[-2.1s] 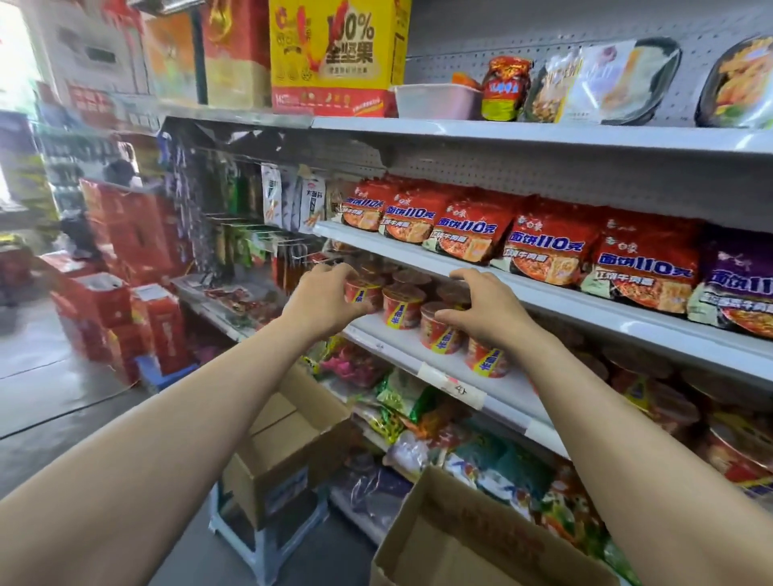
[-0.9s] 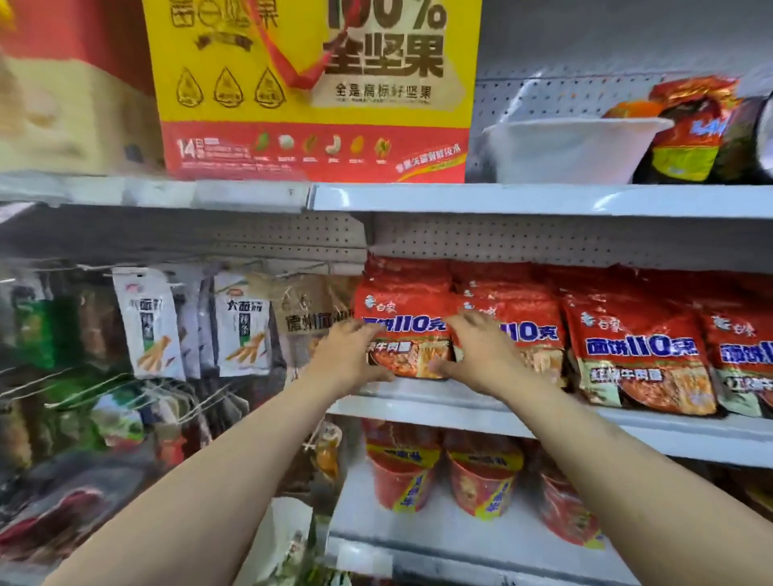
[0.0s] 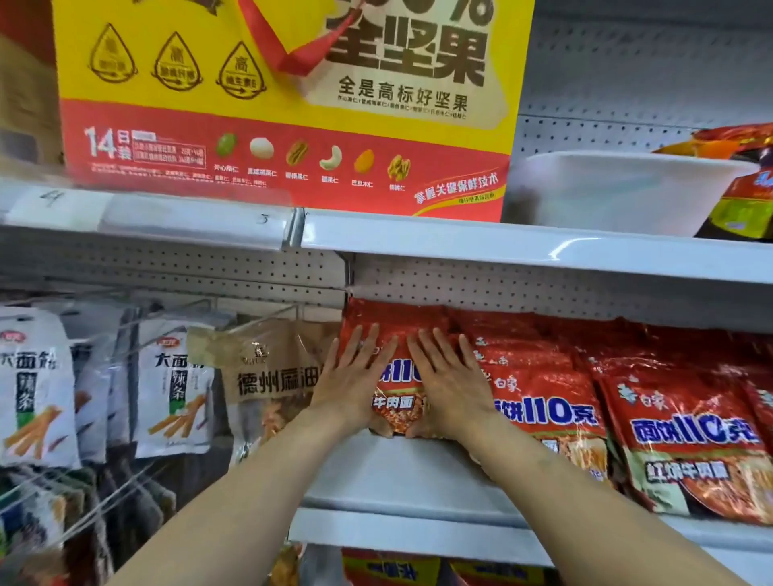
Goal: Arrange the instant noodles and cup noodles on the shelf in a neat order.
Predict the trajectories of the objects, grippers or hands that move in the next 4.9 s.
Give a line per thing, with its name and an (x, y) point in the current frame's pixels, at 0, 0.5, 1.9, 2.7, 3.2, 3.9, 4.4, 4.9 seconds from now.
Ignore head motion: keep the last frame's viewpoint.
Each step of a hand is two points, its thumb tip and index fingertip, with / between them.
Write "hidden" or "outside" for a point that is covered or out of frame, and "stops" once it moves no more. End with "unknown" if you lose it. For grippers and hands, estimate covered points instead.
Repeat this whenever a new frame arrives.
red instant noodle packet: (543, 420) (543, 420) (538, 417) (526, 395) (514, 395) (513, 398) (509, 402) (504, 401)
left hand: (394, 428)/(391, 330) (392, 416)/(395, 317) (540, 479)/(536, 360) (544, 445)/(519, 330) (540, 413)/(500, 318) (544, 340)/(512, 321) (528, 342)/(496, 321) (522, 326)/(494, 312)
right hand: (400, 425)/(414, 330) (400, 426)/(410, 317) (565, 483)/(545, 357) (544, 340)/(553, 307) (525, 324)/(521, 311) (550, 313)/(533, 322) (527, 305)/(512, 331) (523, 297)/(506, 313)

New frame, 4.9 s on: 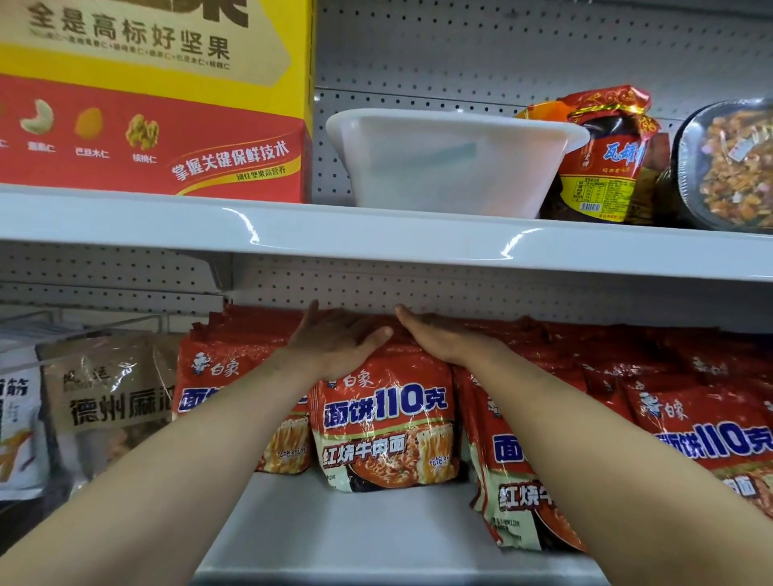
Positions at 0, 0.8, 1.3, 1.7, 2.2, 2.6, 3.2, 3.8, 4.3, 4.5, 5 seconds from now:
red instant noodle packet: (543, 463) (543, 463) (543, 463) (543, 463) (543, 463) (558, 470) (603, 475) (544, 423) (531, 418) stops
left hand: (391, 331)/(379, 315) (376, 482)/(381, 352) (362, 448)/(349, 335) (362, 469)/(352, 351) (375, 473)/(372, 356) (421, 488)/(405, 360) (612, 549)/(549, 391) (542, 493)/(528, 353) (522, 485)/(520, 350) (519, 477)/(522, 346) (520, 477)/(525, 348)
right hand: (389, 297)/(396, 316) (401, 472)/(406, 346) (381, 472)/(398, 345) (377, 470)/(397, 345) (407, 474)/(396, 346) (455, 464)/(478, 341) (619, 536)/(589, 390) (561, 487)/(544, 358) (545, 476)/(535, 345) (539, 469)/(535, 344) (546, 474)/(540, 345)

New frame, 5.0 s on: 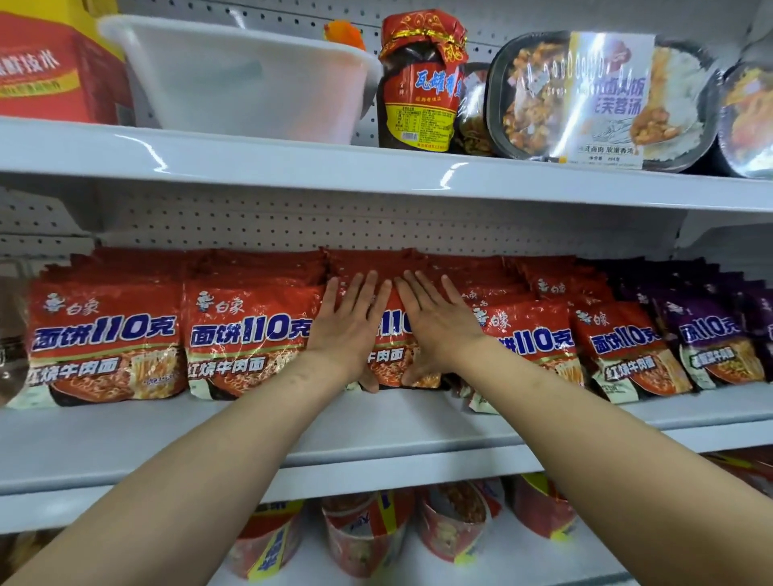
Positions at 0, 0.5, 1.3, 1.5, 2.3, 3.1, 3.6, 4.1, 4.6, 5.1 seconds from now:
red instant noodle packet: (389, 333) (390, 334) (372, 336) stops
red instant noodle packet: (528, 353) (519, 353) (500, 338) (490, 328) (495, 328) (487, 331) stops
red instant noodle packet: (628, 350) (628, 350) (628, 350) (628, 350) (628, 350) (620, 344) (588, 324) stops
left hand: (377, 384)/(383, 276) (445, 381)/(429, 265) (498, 388)/(492, 281) (485, 373)/(483, 269) (495, 376)/(491, 275) (645, 387)/(614, 284) (599, 361)/(595, 272) (596, 359)/(590, 271) (594, 362)/(586, 273) (592, 361)/(583, 273)
right hand: (399, 380)/(400, 273) (515, 346)/(514, 248) (521, 384)/(510, 279) (507, 370)/(507, 268) (518, 371)/(503, 270) (654, 382)/(626, 286) (607, 361)/(602, 269) (607, 359)/(604, 267) (607, 358)/(599, 271) (607, 358)/(594, 273)

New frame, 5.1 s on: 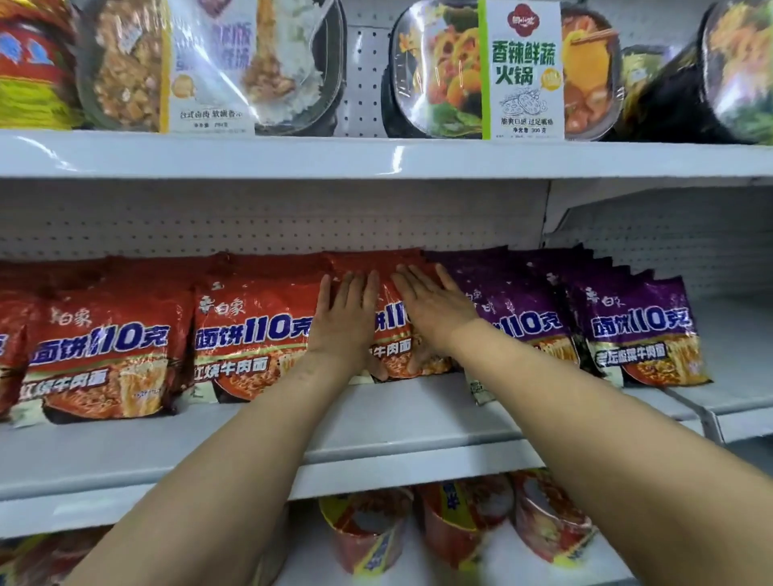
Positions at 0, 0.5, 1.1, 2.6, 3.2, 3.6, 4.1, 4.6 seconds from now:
purple instant noodle packet: (644, 331) (644, 331) (644, 331) (644, 331) (628, 330) (613, 326) (614, 320) (612, 317)
left hand: (387, 370)/(370, 268) (392, 368)/(374, 265) (532, 393)/(504, 286) (534, 366)/(515, 260) (651, 380)/(627, 270) (627, 377)/(612, 271) (624, 366)/(607, 268) (620, 366)/(602, 268)
right hand: (409, 366)/(397, 267) (410, 369)/(397, 263) (547, 374)/(521, 275) (554, 349)/(549, 244) (681, 375)/(646, 270) (656, 368)/(630, 269) (655, 367)/(626, 264) (647, 363)/(616, 263)

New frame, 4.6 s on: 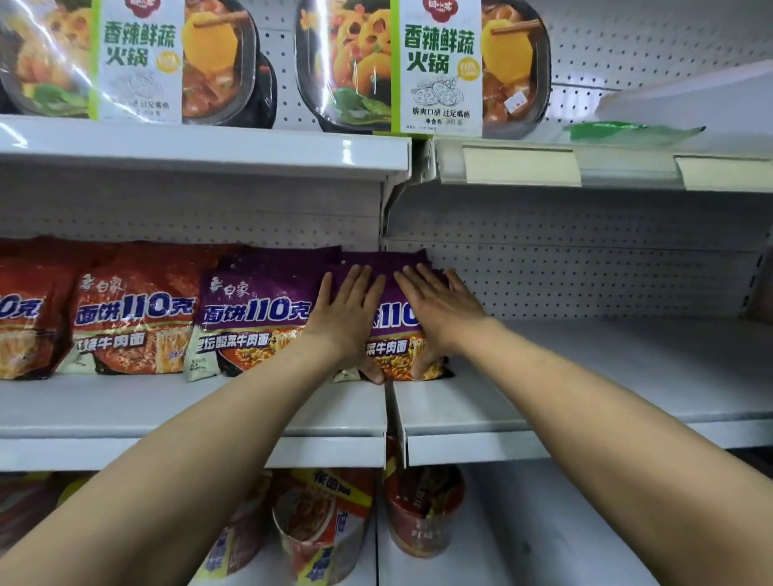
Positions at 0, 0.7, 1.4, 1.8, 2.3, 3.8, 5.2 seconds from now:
purple instant noodle packet: (393, 324) (391, 326) (381, 327) (376, 334) (376, 334) hidden hidden
left hand: (381, 376)/(378, 271) (381, 375)/(376, 270) (352, 381)/(332, 260) (110, 447)/(82, 350) outside unknown
right hand: (411, 376)/(400, 266) (408, 374)/(398, 268) (405, 373)/(414, 262) (239, 408)/(280, 318) outside outside outside

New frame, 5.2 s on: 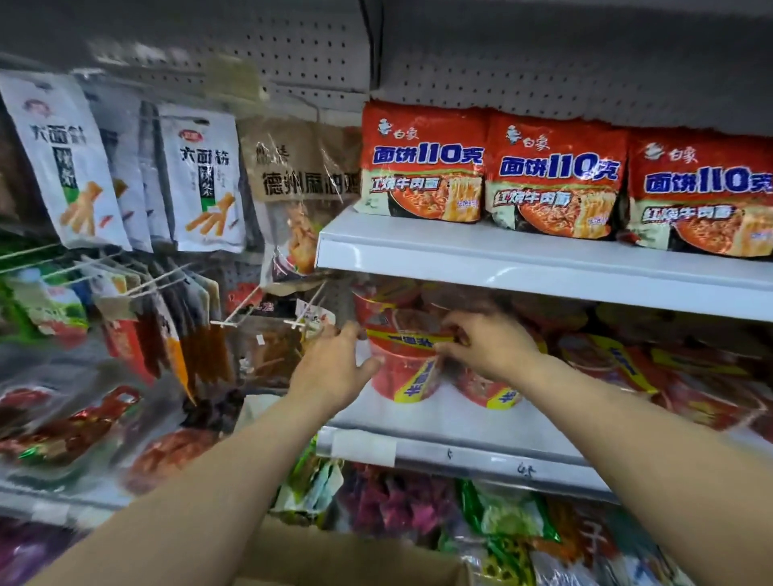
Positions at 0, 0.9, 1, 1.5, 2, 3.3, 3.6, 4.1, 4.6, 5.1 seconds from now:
red noodle cup with yellow band: (405, 356) (393, 358) (392, 358) (386, 353) (387, 352) (396, 352) stops
red noodle cup with yellow band: (489, 369) (489, 369) (489, 369) (489, 369) (489, 369) (489, 369) (489, 369) (500, 363) (503, 369) (473, 369)
left hand: (382, 355)/(360, 334) (392, 351)/(378, 344) (390, 351)/(376, 342) (375, 340)/(367, 332) (379, 343)/(369, 334) (426, 280)/(416, 285) (425, 283)/(414, 276) (479, 304)/(466, 302) (509, 368)/(488, 351) (474, 358)/(445, 354)
right hand: (433, 343)/(439, 319) (409, 358)/(411, 345) (406, 355)/(410, 343) (393, 348)/(400, 332) (408, 342)/(409, 328) (461, 308)/(457, 299) (451, 312)/(452, 302) (493, 322)/(490, 315) (530, 369)/(523, 359) (492, 360)/(488, 348)

